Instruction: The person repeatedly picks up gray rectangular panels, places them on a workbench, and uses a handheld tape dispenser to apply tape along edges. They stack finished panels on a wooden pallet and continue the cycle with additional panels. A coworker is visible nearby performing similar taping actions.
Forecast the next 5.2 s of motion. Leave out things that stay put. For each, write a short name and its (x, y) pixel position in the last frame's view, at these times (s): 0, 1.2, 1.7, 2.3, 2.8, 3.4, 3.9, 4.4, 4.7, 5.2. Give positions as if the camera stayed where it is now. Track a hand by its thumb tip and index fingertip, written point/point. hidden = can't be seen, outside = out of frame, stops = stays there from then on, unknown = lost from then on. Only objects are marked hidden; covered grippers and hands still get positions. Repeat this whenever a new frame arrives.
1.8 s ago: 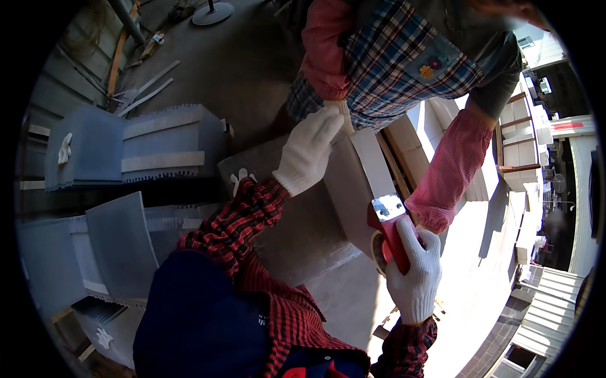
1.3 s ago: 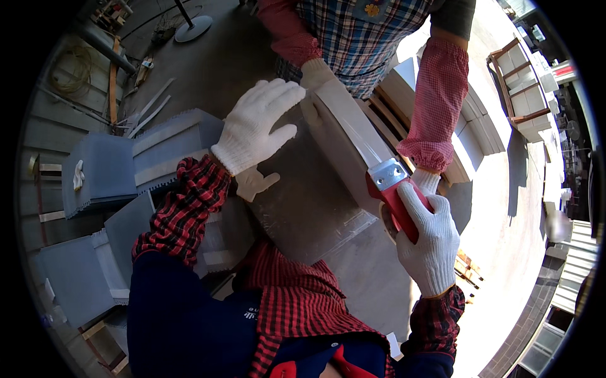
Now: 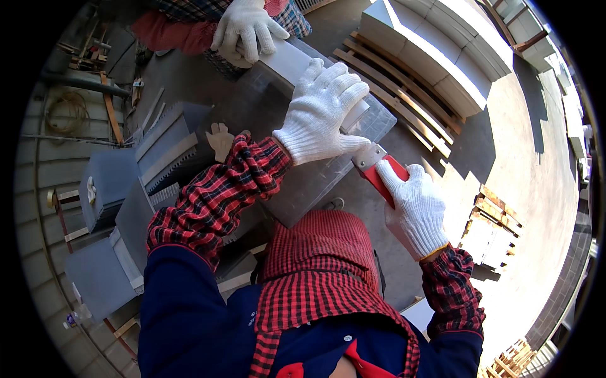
red tape dispenser: (382, 173) (281, 167) stops
white cardboard box: (301, 83) (289, 62) (301, 63) (320, 81) (317, 97) (360, 61) (374, 33) (372, 37) (376, 30) (372, 31)
left hand: (367, 134)/(369, 88) (342, 109)/(363, 95) (298, 141)/(289, 136) (299, 114)/(292, 126) (296, 121)/(302, 133) (358, 77)/(362, 88) (375, 45)/(379, 55) (363, 37)/(365, 44) (369, 29)/(371, 36) (372, 32)/(361, 44)
right hand: (396, 194)/(388, 163) (389, 119)/(397, 107) (335, 74)/(348, 39) (371, 70)/(373, 56) (376, 77)/(363, 76) (404, 41)/(397, 42) (410, 17)/(410, 18) (405, 51)/(392, 62) (408, 42)/(397, 46) (412, 55)/(402, 65)

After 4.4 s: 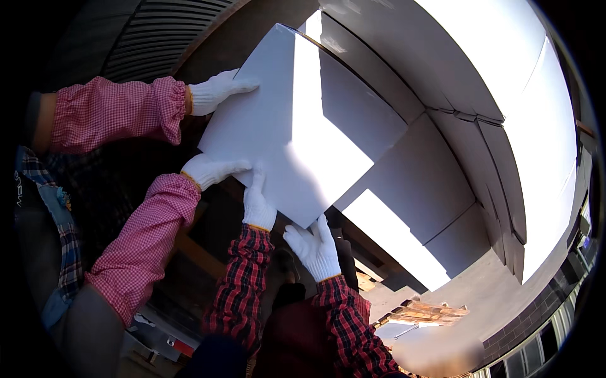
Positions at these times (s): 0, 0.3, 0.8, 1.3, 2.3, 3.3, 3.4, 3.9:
white cardboard box: (301, 125) (308, 119) (303, 112) (376, 37) (376, 37) (376, 37) (376, 37) hidden
left hand: (257, 166)/(268, 163) (264, 158)/(277, 154) (270, 163)/(263, 159) (282, 320)/(285, 298) (278, 321)/(281, 315) (240, 339)/(241, 332) (239, 338)/(240, 331) (214, 330)/(216, 323)
right hand: (324, 215)/(302, 211) (333, 206)/(317, 195) (318, 244)/(308, 234) (367, 310)/(366, 317) (316, 317)/(319, 307) (193, 276)/(201, 262) (201, 271)/(206, 258) (202, 281)/(207, 270)

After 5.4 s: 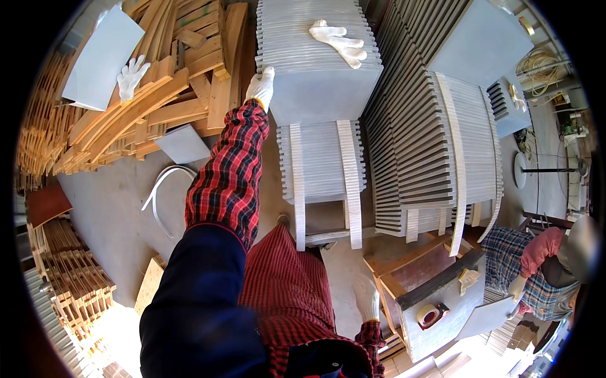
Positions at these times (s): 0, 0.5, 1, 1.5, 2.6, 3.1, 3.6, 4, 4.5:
loose white work glove: (338, 43) (338, 43) (390, 96) (282, 94) (322, 115) (298, 130) (330, 130) (272, 145) (272, 112)
left hand: (269, 67)/(263, 76) (274, 80)/(264, 82) (268, 74)/(264, 81) (266, 73)/(268, 89) (265, 73)/(264, 85) unknown
right hand: (354, 285)/(360, 277) (328, 59)/(343, 36) (393, 97)/(390, 95) (268, 94)/(290, 89) (326, 111)/(329, 113) (307, 129)/(305, 129) (326, 124)/(326, 130) (277, 141)/(276, 143) (260, 108)/(286, 107)

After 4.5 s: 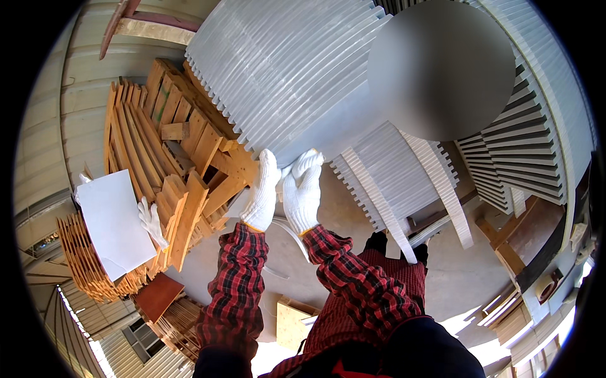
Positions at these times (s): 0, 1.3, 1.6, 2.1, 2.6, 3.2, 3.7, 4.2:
loose white work glove: (306, 163) (401, 77) (299, 152) (295, 15) (288, 11) stops
gray square panel: (327, 128) (345, 125) (380, 104) (363, 128) (381, 139) (404, 246) (461, 350) (468, 363)
left hand: (258, 156)/(273, 150) (272, 145)/(290, 147) (284, 160)/(297, 154) (296, 165)/(298, 154) (307, 186)/(314, 173) (367, 228)/(362, 208) (474, 329)/(475, 314) (491, 353)/(499, 334)
right hand: (289, 174)/(317, 150) (408, 67)/(423, 70) (293, 156)/(308, 148) (295, 11)/outside (384, 144)/(386, 144) (441, 313)/(453, 302) outside outside

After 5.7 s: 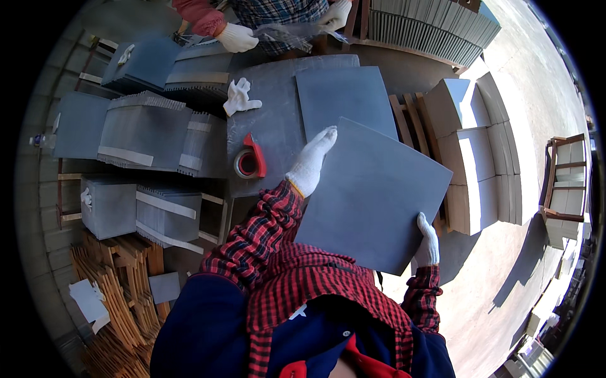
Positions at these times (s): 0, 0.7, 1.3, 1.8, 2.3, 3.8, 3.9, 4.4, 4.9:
gray square panel: (371, 194) (377, 189) (377, 190) (368, 189) (369, 187) (335, 207) (333, 213) (343, 112) (344, 92)
left hand: (329, 133)/(335, 130) (329, 127)/(311, 131) (356, 188)/(306, 150) (296, 147)/(310, 151) (296, 155)/(308, 157) (301, 208)/(314, 206) (303, 213)/(317, 209) (309, 140)/(313, 135) (317, 127)/(312, 124)
right hand: (423, 214)/(412, 211) (425, 191)/(414, 191) (420, 193)/(415, 194) (421, 184)/(414, 188) (411, 187)/(409, 188) (381, 224)/(379, 213) (382, 232)/(381, 221) (380, 156)/(376, 154) (375, 139)/(371, 140)

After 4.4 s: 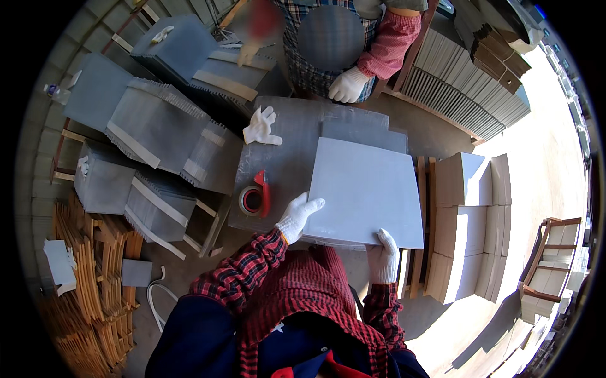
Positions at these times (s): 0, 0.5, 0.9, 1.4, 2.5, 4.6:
gray square panel: (365, 194) (367, 168) (362, 167) (361, 169) (354, 167) (354, 167)
gray square panel: hidden hidden (176, 136) (176, 136) (176, 136) (174, 222)
left hand: (322, 201)/(325, 194) (331, 184)/(326, 177) (329, 220)/(312, 197) (331, 212)/(317, 202) (190, 164)/(176, 158) (130, 236)/(133, 233)
right hand: (383, 233)/(380, 229) (382, 209)/(377, 208) (415, 208)/(419, 206) (402, 184)/(404, 185) (230, 155)/(234, 141) (189, 198)/(200, 198)

